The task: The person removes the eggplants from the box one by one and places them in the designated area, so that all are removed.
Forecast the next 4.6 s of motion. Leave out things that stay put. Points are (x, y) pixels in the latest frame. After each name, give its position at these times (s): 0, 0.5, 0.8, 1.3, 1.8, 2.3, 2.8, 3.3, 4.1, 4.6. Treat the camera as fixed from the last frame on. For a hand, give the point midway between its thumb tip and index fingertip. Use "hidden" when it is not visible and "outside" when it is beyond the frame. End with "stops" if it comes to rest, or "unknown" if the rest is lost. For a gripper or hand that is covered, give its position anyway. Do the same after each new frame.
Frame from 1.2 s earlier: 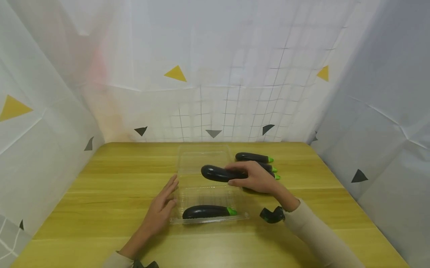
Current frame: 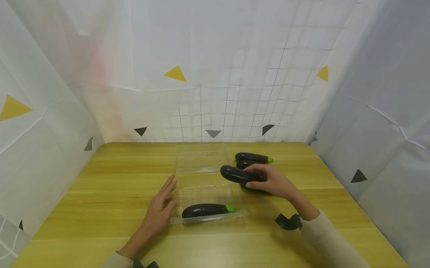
dark purple eggplant: (243, 176) (249, 181) (254, 182) (258, 186) (260, 187) (261, 190) stops
right hand: (249, 179) (256, 183) (260, 184) (264, 188) (267, 190) (267, 192) (266, 195) (268, 195) (271, 192) (272, 191)

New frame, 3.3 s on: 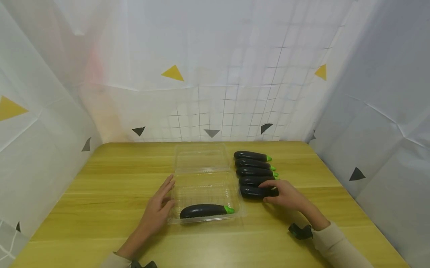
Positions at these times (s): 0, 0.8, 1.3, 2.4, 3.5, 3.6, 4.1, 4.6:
right hand: (266, 195) (269, 192) (270, 190) (235, 176) (213, 197) (211, 199) (208, 206) (207, 208)

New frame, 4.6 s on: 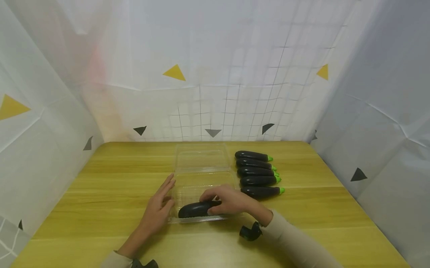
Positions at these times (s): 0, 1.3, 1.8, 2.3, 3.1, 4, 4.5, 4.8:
dark purple eggplant: (204, 209) (206, 196) (212, 192) (218, 190) (231, 187) (245, 188) (252, 189) (255, 190)
right hand: (208, 208) (212, 195) (218, 191) (225, 190) (237, 187) (251, 187) (258, 189) (261, 190)

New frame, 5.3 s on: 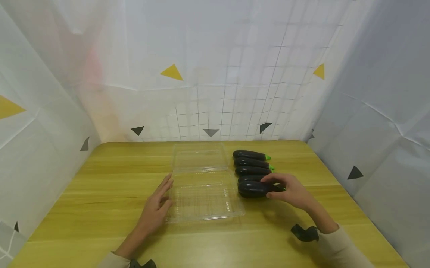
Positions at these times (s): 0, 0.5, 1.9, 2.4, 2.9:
dark purple eggplant: (262, 190) (263, 192) (264, 202) (263, 203) (265, 210)
right hand: (268, 189) (269, 192) (270, 204) (270, 203) (270, 189)

